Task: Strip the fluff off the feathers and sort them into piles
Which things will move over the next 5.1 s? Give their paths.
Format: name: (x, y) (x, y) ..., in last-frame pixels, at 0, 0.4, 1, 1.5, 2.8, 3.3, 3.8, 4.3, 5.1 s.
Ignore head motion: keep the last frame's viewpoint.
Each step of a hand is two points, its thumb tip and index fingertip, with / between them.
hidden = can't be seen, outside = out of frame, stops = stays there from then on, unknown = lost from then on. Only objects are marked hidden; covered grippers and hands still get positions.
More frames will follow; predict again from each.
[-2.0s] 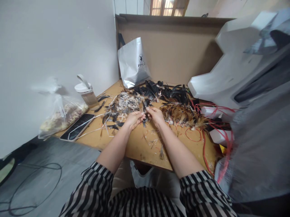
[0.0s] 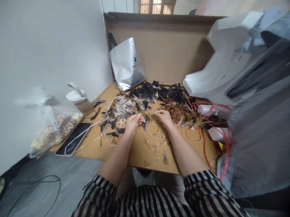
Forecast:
brown feather: hidden hidden hidden hidden (148, 119) (148, 115) (148, 112) hidden hidden
right hand: (154, 112)/(155, 114) (150, 122)/(154, 124) (150, 115)/(151, 116) (147, 117)/(148, 118) (149, 121)/(149, 119) (151, 117)/(150, 117) (153, 114)/(151, 113) (147, 114)/(146, 115) (147, 115)/(147, 116)

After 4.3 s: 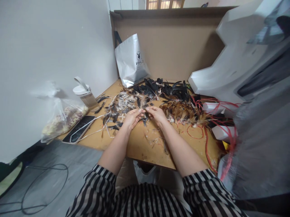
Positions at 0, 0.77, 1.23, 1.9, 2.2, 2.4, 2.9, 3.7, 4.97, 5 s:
dark brown feather: hidden hidden hidden (148, 118) (149, 116) (150, 112) (149, 108) (147, 105) hidden hidden
right hand: (147, 109)/(146, 110) (147, 110)/(147, 111) (146, 110)/(146, 111) (149, 119)/(152, 121) (150, 116)/(152, 119) (152, 112)/(152, 115) (150, 109)/(150, 110) (149, 108)/(147, 110) (147, 109)/(149, 106) (147, 109)/(149, 105)

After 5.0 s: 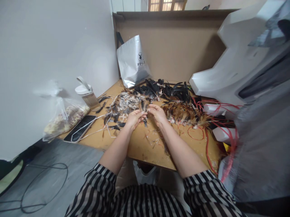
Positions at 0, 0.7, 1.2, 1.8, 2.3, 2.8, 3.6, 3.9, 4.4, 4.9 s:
small bunch of brown and black feathers: (144, 107) (145, 107) (145, 107) (142, 106) (142, 107) (143, 107) (139, 104) (138, 104) (141, 104) (143, 105)
curved dark feather: hidden hidden hidden hidden hidden hidden (150, 111) (149, 111) (150, 109) (148, 104)
right hand: (148, 110)/(150, 106) (147, 109)/(149, 107) (146, 111)/(148, 112) (145, 112)/(145, 109) (144, 115)/(145, 113) (146, 113)/(146, 112) (153, 109)/(153, 110) (151, 113)/(150, 110) (151, 108)/(152, 109) (148, 109)/(148, 109)

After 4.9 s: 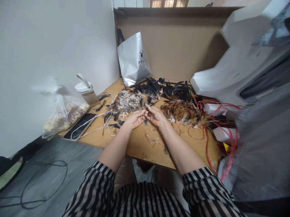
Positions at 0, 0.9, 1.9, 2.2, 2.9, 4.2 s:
fluffy grey-brown feather: hidden hidden hidden (146, 114) (149, 112) (149, 110)
left hand: (144, 112)/(146, 111) (144, 111)/(145, 112) (142, 109)/(142, 109) (140, 108)/(141, 109) (141, 109)/(142, 109) (145, 111)/(145, 111)
right hand: (148, 108)/(148, 108) (147, 108)/(147, 109) (150, 109)/(149, 110) (148, 114)/(148, 116) (149, 113)/(150, 114) (149, 111)/(148, 112)

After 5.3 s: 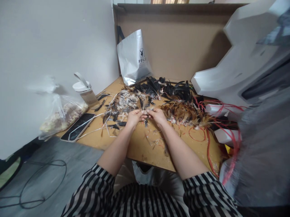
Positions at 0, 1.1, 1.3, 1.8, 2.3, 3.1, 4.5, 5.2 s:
small bunch of brown and black feathers: (142, 105) (143, 107) (140, 104) (140, 104) (140, 105) (143, 106) (137, 103) (137, 104)
fluffy grey-brown feather: (148, 109) (149, 110) (143, 104) (143, 104) (146, 107) hidden hidden hidden
left hand: (145, 112)/(145, 113) (147, 114)/(146, 116) (141, 110)/(141, 111) (140, 109)/(141, 108) (144, 110)/(145, 112) (144, 111)/(144, 112) (139, 108)/(140, 109) (140, 109)/(141, 110)
right hand: (147, 110)/(148, 114) (153, 106)/(153, 107) (159, 103)/(158, 104) (146, 112)/(146, 112) (147, 117)/(147, 118) (146, 110)/(147, 111) (150, 114)/(151, 116) (150, 111)/(151, 113)

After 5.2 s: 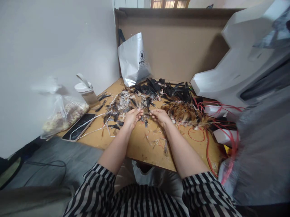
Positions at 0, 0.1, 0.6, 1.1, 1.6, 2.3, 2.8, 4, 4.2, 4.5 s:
small bunch of brown and black feathers: (137, 104) (138, 104) (140, 105) (141, 105) (143, 104) (144, 105) (145, 105) (139, 104) (144, 106) (144, 105)
black feather: (148, 110) (148, 110) (146, 108) (146, 108) (148, 104) (149, 105) (150, 105) hidden hidden hidden
left hand: (141, 109)/(141, 110) (141, 110)/(141, 110) (142, 110)/(142, 111) (143, 111)/(143, 111) (144, 111)/(145, 113) (145, 112)/(145, 113) (147, 113)/(146, 115) (140, 109)/(140, 109) (144, 113)/(145, 112) (144, 112)/(145, 112)
right hand: (151, 112)/(151, 113) (150, 112)/(151, 113) (149, 112)/(149, 109) (147, 113)/(148, 110) (146, 114)/(146, 114) (147, 110)/(146, 111) (148, 110)/(149, 113) (152, 110)/(150, 109) (153, 109)/(152, 108) (153, 109)/(151, 106)

